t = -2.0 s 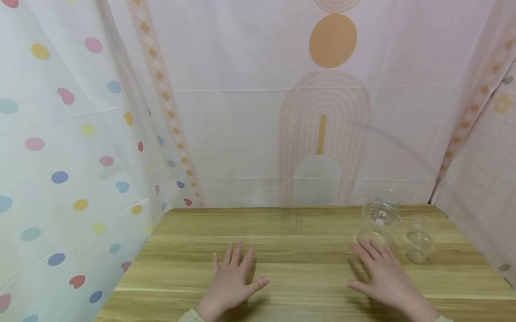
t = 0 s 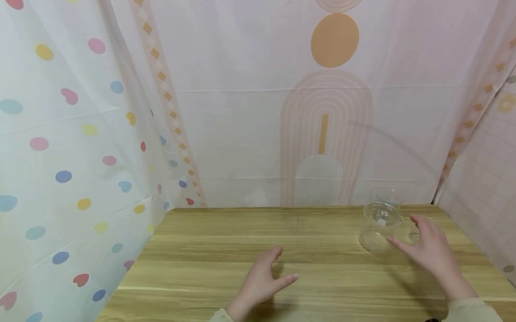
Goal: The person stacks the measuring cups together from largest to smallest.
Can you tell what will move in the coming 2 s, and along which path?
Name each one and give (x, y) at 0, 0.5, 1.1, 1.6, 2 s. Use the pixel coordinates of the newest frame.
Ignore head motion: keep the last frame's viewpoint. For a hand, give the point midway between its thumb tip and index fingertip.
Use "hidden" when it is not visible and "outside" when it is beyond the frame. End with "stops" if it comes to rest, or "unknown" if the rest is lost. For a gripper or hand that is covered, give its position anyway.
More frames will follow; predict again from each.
left hand: (277, 258) (283, 259) (291, 260) (295, 256) (301, 252)
right hand: (386, 225) (379, 219) (373, 216) (370, 216) (367, 217)

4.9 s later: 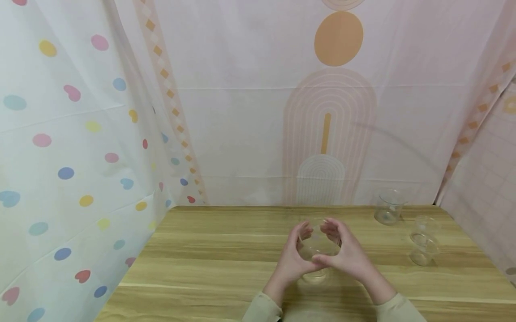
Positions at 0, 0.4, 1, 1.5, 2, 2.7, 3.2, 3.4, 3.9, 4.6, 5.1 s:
large clear measuring cup: (316, 250) (310, 251) (306, 253) stops
left hand: (304, 240) (298, 241) (293, 243) stops
right hand: (307, 238) (300, 240) (295, 241) (293, 242) (302, 242) (330, 239) (343, 237) (347, 236) (358, 229) (371, 214) (375, 202)

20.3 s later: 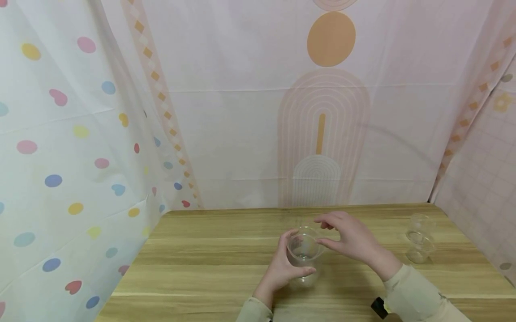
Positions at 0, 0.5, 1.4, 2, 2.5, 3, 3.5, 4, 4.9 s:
right hand: (303, 231) (315, 227) (336, 230) (356, 229) (372, 223) (383, 217) (392, 215) (395, 216) (399, 219)

